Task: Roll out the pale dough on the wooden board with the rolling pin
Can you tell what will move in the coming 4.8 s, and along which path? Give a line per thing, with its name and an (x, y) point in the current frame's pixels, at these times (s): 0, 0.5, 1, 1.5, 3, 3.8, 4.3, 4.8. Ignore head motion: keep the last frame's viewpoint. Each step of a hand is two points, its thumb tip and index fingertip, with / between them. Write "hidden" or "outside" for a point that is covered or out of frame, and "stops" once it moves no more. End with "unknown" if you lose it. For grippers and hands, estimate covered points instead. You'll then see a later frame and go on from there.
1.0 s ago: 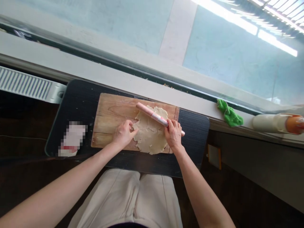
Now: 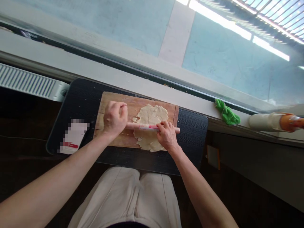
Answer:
wooden rolling pin: (152, 128) (147, 122) (148, 124) (149, 124) (148, 125) (149, 104) (151, 102) (149, 107)
left hand: (129, 113)/(129, 109) (140, 114)/(139, 102) (141, 118)/(141, 106) (141, 120)/(143, 108) (144, 121)/(146, 111) (145, 105)/(145, 101) (151, 117)/(152, 113) (152, 129)/(152, 117)
right hand: (159, 133)/(157, 126) (154, 115)/(157, 107) (153, 120)/(156, 110) (153, 122)/(154, 112) (156, 123)/(158, 114) (162, 107)/(161, 104) (165, 108)/(162, 103) (164, 108)/(160, 106)

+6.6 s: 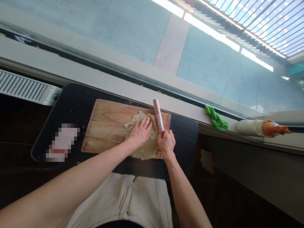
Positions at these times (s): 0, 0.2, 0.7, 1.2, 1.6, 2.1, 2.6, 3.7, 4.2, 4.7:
wooden rolling pin: (160, 122) (166, 127) (163, 128) (165, 133) (143, 145) (138, 139) (125, 134) (125, 133) (123, 136) (126, 121)
left hand: (150, 135)/(153, 123) (151, 135)/(153, 123) (153, 146)/(160, 138) (147, 143)/(153, 135) (125, 150)/(131, 141) (124, 144)/(127, 138) (115, 141)/(116, 133) (128, 131)/(126, 124) (141, 134)/(141, 129) (140, 120)/(141, 115)
right hand: (164, 136)/(165, 134) (164, 138)/(166, 137) (163, 144)/(166, 142) (163, 148)/(165, 147) (159, 153)/(158, 151) (149, 161)/(148, 162) (145, 154)/(144, 158) (146, 154)/(145, 157) (148, 148)/(150, 145) (153, 146)/(153, 142)

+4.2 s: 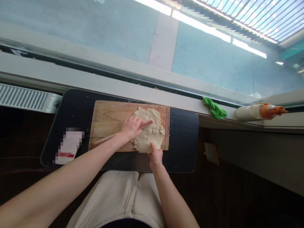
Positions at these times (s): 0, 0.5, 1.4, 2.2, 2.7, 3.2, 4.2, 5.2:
wooden rolling pin: (125, 133) (126, 119) hidden (129, 124) (131, 126) (127, 130) (118, 137) (131, 150)
sheet of pale dough: (148, 130) (146, 129) (147, 126) (146, 128) (145, 128) (143, 127) (139, 128) (139, 132)
left hand: (142, 129)/(142, 125) (140, 116)/(140, 112) unknown
right hand: (151, 142)/(152, 140) (155, 139)/(155, 136) (159, 132)/(154, 129) (156, 126)/(151, 126) (152, 125)/(149, 124) (151, 127)/(146, 129) (142, 127)/(139, 126) (143, 131)/(142, 131)

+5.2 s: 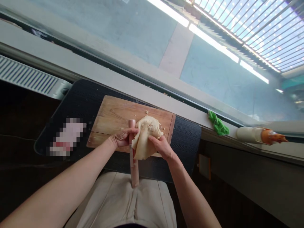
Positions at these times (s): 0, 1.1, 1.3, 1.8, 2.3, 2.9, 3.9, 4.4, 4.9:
wooden rolling pin: (133, 153) (115, 151) (121, 135) (110, 144) (102, 154) (95, 154) (89, 151) (122, 142) (118, 135)
sheet of pale dough: (146, 136) (125, 135) (132, 122) (122, 131) (112, 139) (105, 139) (100, 136) (139, 128) (152, 117)
wooden cutting board: (132, 126) (148, 139) (148, 138) (144, 138) stops
left hand: (139, 131)/(142, 132) (124, 136)/(125, 132) (131, 122)/(132, 119) (117, 128)/(121, 122) (106, 135)/(111, 129) (98, 137)/(104, 131) (92, 134)/(96, 130) (129, 124)/(134, 122) (137, 117)/(136, 115)
right hand: (150, 136)/(147, 135) (173, 144)/(177, 144) (170, 155)/(173, 158) (161, 141)/(160, 141) (144, 142)/(142, 141) (138, 133)/(138, 132) (138, 122)/(136, 123) (155, 122)/(146, 122) (162, 116)/(163, 115)

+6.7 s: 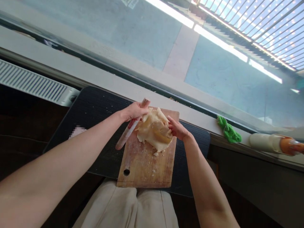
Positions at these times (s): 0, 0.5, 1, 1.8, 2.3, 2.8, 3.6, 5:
wooden rolling pin: (133, 125) (133, 127) (129, 127) (125, 127) (130, 128) (134, 122) (118, 157) (125, 162)
left hand: (149, 117)/(147, 116) (154, 119)/(155, 115) unknown
right hand: (166, 118)/(163, 125) (167, 111)/(162, 119) (169, 118)/(170, 114) (175, 119)/(175, 121) (174, 126)/(177, 126) (173, 133)/(172, 130) (160, 149)/(159, 151) unknown

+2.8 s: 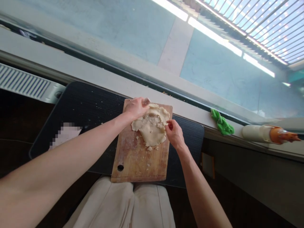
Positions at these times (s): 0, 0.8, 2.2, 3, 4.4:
wooden rolling pin: (124, 116) (109, 151) (117, 156) (106, 149) (147, 127)
sheet of pale dough: (152, 125) (152, 125) (146, 125) (146, 127) (147, 127)
left hand: (150, 108)/(147, 106) (138, 137)/(137, 138) (137, 138)/(135, 135) (130, 134)/(127, 134) (126, 112)/(125, 112)
right hand: (166, 126)/(165, 123) (154, 142)/(153, 144) unknown

